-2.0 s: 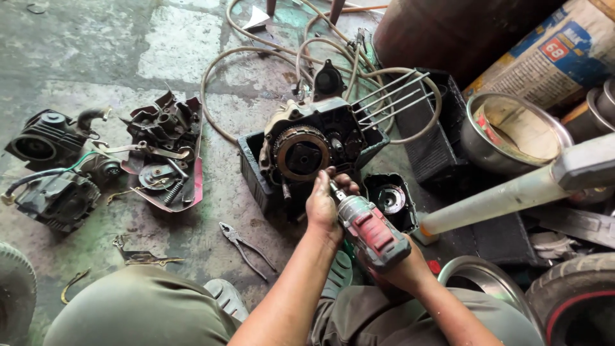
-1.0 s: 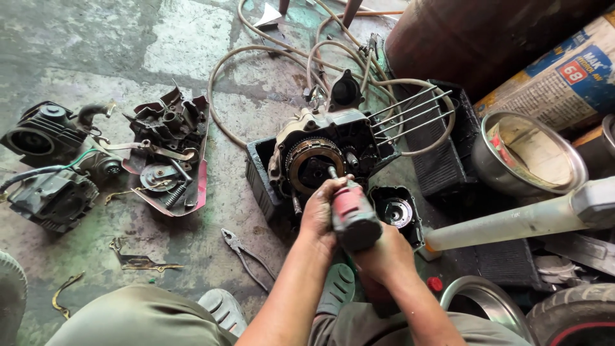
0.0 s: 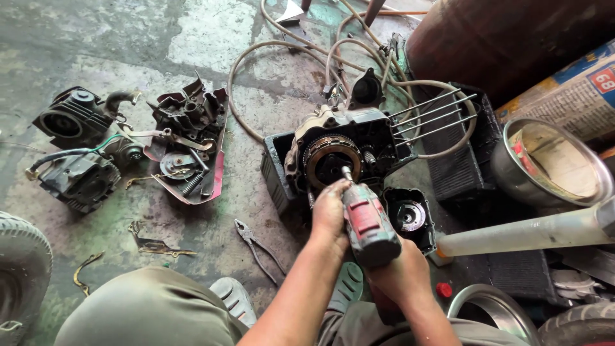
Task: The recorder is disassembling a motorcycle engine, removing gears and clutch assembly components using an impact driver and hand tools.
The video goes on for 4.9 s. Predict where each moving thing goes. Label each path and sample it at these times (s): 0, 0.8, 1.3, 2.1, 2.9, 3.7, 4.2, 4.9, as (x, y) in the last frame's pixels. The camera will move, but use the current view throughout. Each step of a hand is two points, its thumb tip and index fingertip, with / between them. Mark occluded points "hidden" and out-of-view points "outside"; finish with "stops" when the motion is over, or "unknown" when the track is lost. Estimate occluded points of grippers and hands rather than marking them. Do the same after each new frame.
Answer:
red and grey cordless impact driver: (368, 224) (340, 206) (366, 191) (381, 194) (376, 192) (383, 189) (399, 224) (363, 220)
small steel socket bit: (347, 174) (334, 161) (341, 154) (345, 160) (342, 158) (343, 157) (361, 180) (344, 183)
left hand: (347, 180)/(359, 183) (311, 170)/(306, 156) (320, 167)/(311, 150) (322, 169)/(317, 152) (322, 168)/(316, 153) (322, 167)/(317, 150) (321, 167)/(313, 152) (318, 169)/(309, 155)
right hand: (361, 255)/(373, 240) (329, 231)/(345, 214) (337, 212)/(350, 206) (354, 217)/(363, 206) (347, 212)/(356, 202) (352, 210)/(361, 194) (370, 243)/(377, 225) (341, 237)/(357, 222)

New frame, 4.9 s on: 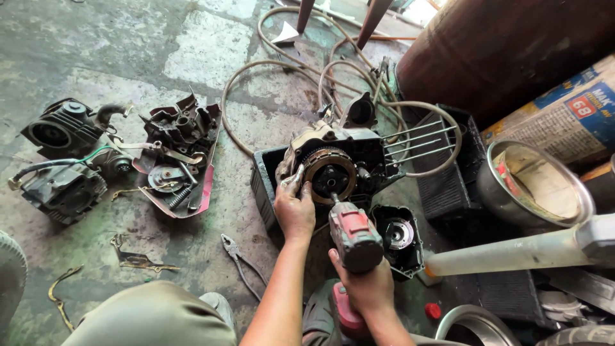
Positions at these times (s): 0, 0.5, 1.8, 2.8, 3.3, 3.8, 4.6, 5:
red and grey cordless impact driver: (355, 235) (362, 239) (351, 227) (345, 229) (355, 233) (368, 239) (377, 222) (375, 227)
small steel socket bit: (335, 198) (338, 200) (323, 191) (321, 191) (324, 194) (331, 197) (348, 184) (347, 188)
left hand: (308, 184)/(299, 170) (310, 186)/(302, 170) (313, 185)/(305, 169) (313, 184)/(304, 169) (318, 196)/(315, 179) (324, 198)/(322, 185) (332, 184)/(329, 184) (336, 181)/(346, 187)
right hand: (332, 254)/(349, 238) (337, 259)/(354, 240) (323, 249)/(331, 239) (320, 252)/(334, 240) (330, 256)/(343, 240) (343, 263)/(351, 249) (355, 241)/(362, 235) (352, 248)/(365, 233)

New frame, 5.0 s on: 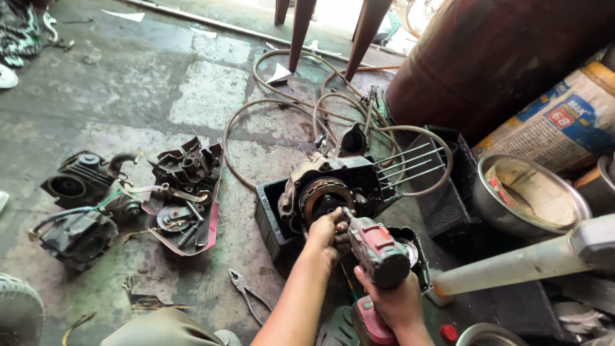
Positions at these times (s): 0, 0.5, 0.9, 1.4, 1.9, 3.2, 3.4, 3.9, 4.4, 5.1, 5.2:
red and grey cordless impact driver: (378, 250) (381, 262) (390, 271) (366, 266) (356, 262) (361, 243) (361, 243) (355, 253) (402, 265) outside outside
small steel socket bit: (348, 213) (344, 218) (348, 226) (340, 228) (337, 224) (332, 205) (332, 207) (331, 210) (353, 217) (397, 317) (391, 337)
dark clutch lifter plate with bearing: (327, 206) (327, 206) (327, 206) (327, 206) (327, 206) (327, 206) (327, 206) (327, 206) (332, 205) (337, 218) (349, 223)
left hand: (339, 208)/(348, 213) (328, 208)/(335, 211) (311, 218)/(318, 217) (323, 228)/(333, 231) (325, 224)/(338, 230) (332, 213)/(342, 208) (330, 212)/(340, 206) (327, 205)/(339, 205) (323, 200)/(332, 203) (311, 219)/(317, 222) (324, 226)/(327, 230)
right hand: (357, 271)/(369, 256) (357, 285)/(367, 269) (364, 292)/(375, 265) (349, 287)/(374, 245) (343, 283)/(366, 240) (344, 266)/(362, 240) (342, 267)/(357, 249) (341, 275)/(368, 231) (396, 298)/(403, 274) outside outside

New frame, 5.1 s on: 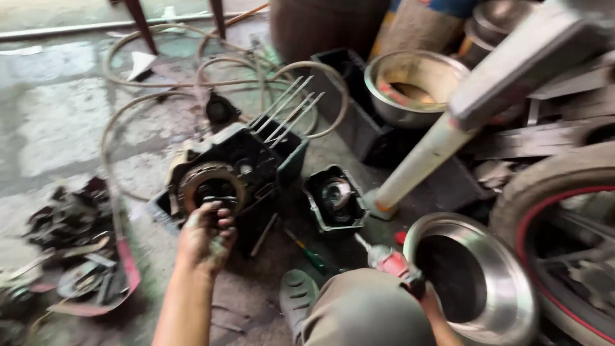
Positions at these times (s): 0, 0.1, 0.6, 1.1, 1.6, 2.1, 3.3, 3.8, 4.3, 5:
red and grey cordless impact driver: (396, 266) (382, 267) hidden hidden hidden (340, 279) stops
small steel socket bit: (361, 240) (366, 259) (361, 259) (355, 259) (346, 259) stops
dark clutch lifter plate with bearing: (215, 199) (231, 197) (228, 193) (237, 202) (314, 233) (347, 218) hidden hidden hidden hidden
dark clutch coil springs: hidden hidden (221, 182) (221, 182) (221, 182) (221, 182) (215, 169) (173, 175) (269, 217) (341, 207)
long steel socket extension tool: (264, 234) (264, 234) (264, 234) (264, 234) (264, 234) (264, 234) (264, 234) (264, 234) (264, 234) (270, 214)
left hand: (213, 204)/(220, 205) (230, 204)/(235, 207) (225, 194)/(235, 196) (227, 198)/(237, 202) (300, 207)/(289, 220) (324, 214)/(327, 213) (205, 174)/(207, 173) (182, 148)/(191, 151) (211, 193)/(211, 197) (274, 221)/(282, 197)
right hand: (396, 295)/(401, 281) (385, 303)/(387, 289) (356, 270)/(350, 248) (251, 207)/(243, 191) (321, 226)/(313, 221) (355, 216)/(353, 215) (234, 170)/(230, 164) (231, 199)/(242, 181) (281, 204)/(271, 204) (359, 194)/(346, 194)

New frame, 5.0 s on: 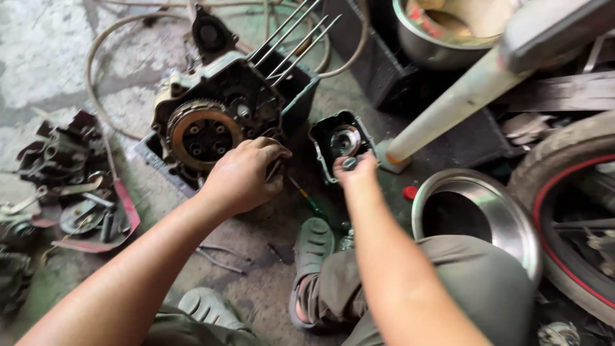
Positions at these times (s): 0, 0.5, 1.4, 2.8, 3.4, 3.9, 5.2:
red and grey cordless impact driver: (348, 241) (348, 241) (348, 241) (348, 241) (348, 241) hidden (342, 172)
small steel socket bit: (352, 217) (352, 217) (352, 217) (352, 217) (352, 217) (352, 217) (231, 128)
long steel socket extension tool: (274, 171) (286, 180) (322, 186) (206, 183) (167, 212) (142, 258) (279, 186)
left hand: (279, 181)/(287, 154) (282, 183)/(281, 172) (313, 199)/(310, 186) (107, 142)/(126, 148) (96, 165)/(120, 173) (101, 199)/(112, 209) (211, 140)/(219, 135)
right hand: (367, 150)/(354, 149) (378, 105)/(379, 105) (322, 188)/(301, 160) (174, 220)/(177, 205) (395, 145)/(393, 115) (444, 217)/(442, 202) (316, 213)/(296, 173)

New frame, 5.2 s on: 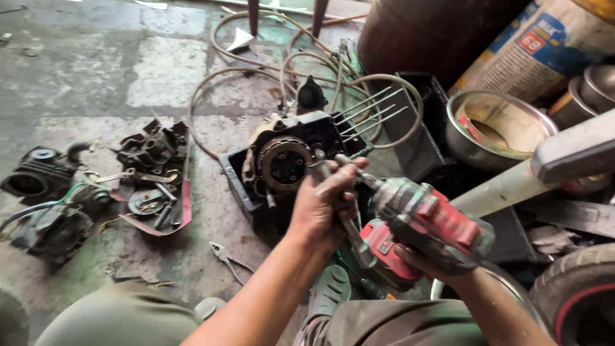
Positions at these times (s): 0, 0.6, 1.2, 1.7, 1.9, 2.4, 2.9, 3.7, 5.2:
red and grey cordless impact driver: (430, 221) (446, 216) (381, 251) (379, 261) (363, 274) (344, 270) (354, 257) (348, 241) (360, 230)
small steel socket bit: (348, 164) (298, 212) hidden hidden hidden hidden hidden (273, 289) (273, 289)
long steel socket extension tool: (348, 223) (306, 220) (289, 194) (303, 199) (314, 203) (311, 201) (314, 196) (308, 183) (312, 176)
left hand: (346, 167)/(345, 166) (314, 222)/(305, 224) (238, 145)/(254, 161) (285, 160)/(290, 177) (317, 174)/(315, 184) (317, 178)/(314, 188) (317, 170)/(318, 180) (286, 152)/(290, 148) (295, 147)/(292, 147)
right hand: (396, 247)/(392, 211) (408, 244)/(405, 217) (362, 280)/(356, 259) (350, 297)/(345, 268) (342, 303)/(343, 276) (341, 286)/(347, 241) (332, 286)/(341, 247) (325, 269)/(335, 246) (322, 262)/(329, 242)

